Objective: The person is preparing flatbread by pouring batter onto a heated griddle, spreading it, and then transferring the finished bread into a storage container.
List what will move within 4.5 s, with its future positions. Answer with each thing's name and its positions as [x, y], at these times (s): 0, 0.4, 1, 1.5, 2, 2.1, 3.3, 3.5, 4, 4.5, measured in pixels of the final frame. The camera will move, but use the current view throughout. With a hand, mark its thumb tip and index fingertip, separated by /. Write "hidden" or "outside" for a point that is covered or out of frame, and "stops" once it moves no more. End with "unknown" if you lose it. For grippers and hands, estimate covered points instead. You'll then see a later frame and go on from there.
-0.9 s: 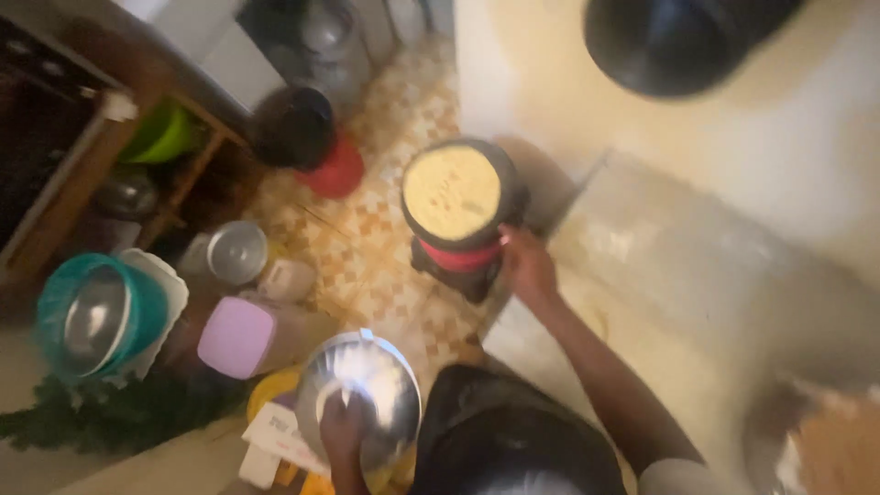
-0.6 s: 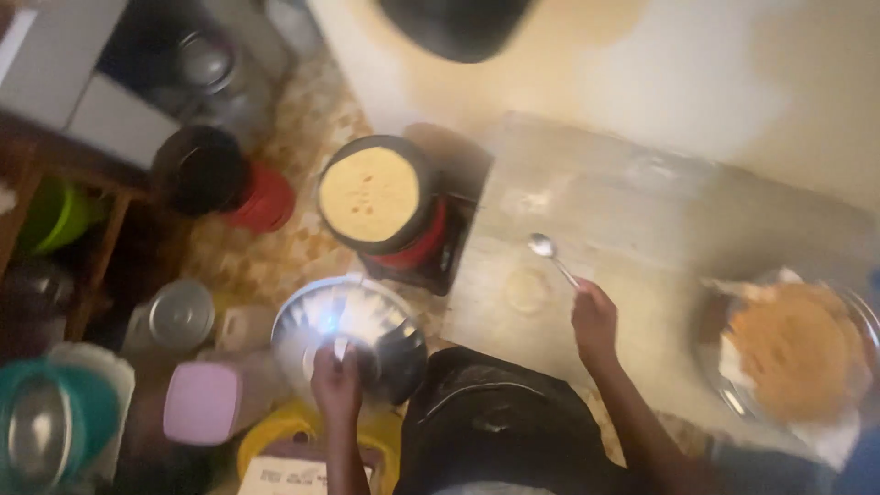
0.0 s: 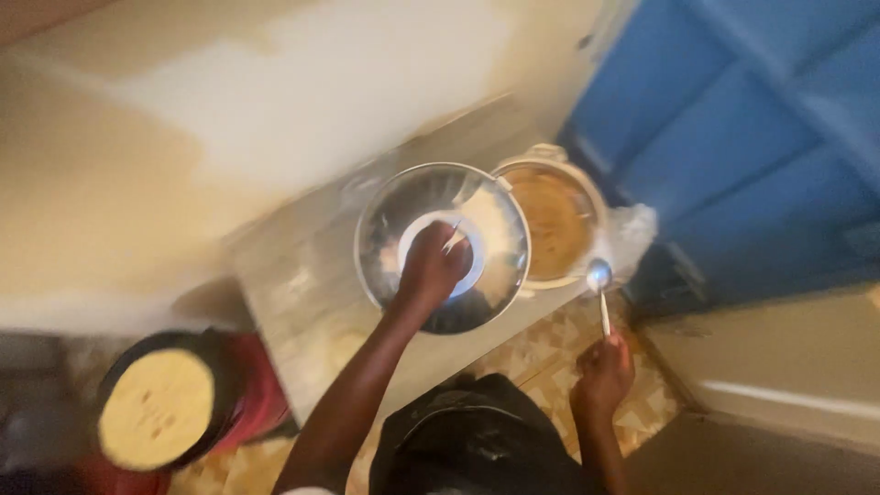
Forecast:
round steel lid: [443, 249] [532, 220] [552, 225] stops
metal spoon: [602, 300] [647, 288] [376, 348] outside outside outside outside outside outside [177, 393]
left hand: [460, 242]/[455, 243] [562, 195]/[556, 191] [375, 369]/[399, 348] outside outside outside outside outside outside outside
right hand: [611, 339]/[602, 335] [652, 329]/[648, 331] [394, 375]/[386, 365] outside/[217, 455] [136, 475]/[179, 459] [137, 471]/[180, 455] [140, 487]/[177, 477] outside outside [189, 399]/[209, 400]

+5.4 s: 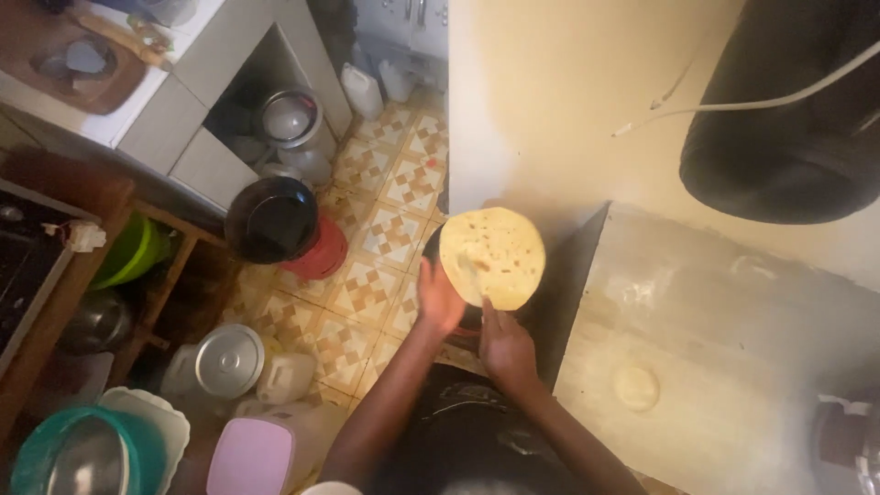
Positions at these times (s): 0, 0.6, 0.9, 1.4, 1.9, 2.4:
metal spoon: [476, 281] [524, 308] [509, 318] [492, 287] [471, 303] [630, 384]
round pale flatbread: [492, 257] [494, 268] [490, 275] [482, 265] [476, 269] [486, 264]
left hand: [418, 254]/[444, 247] [289, 399]/[294, 390] [332, 383]/[347, 378] [327, 382]/[335, 380] [354, 373]/[360, 371] [401, 363]/[407, 361]
right hand: [486, 324]/[487, 298] [540, 345]/[536, 317] [513, 352]/[509, 336] [494, 317]/[496, 296] [479, 339]/[482, 314] [624, 429]/[624, 418]

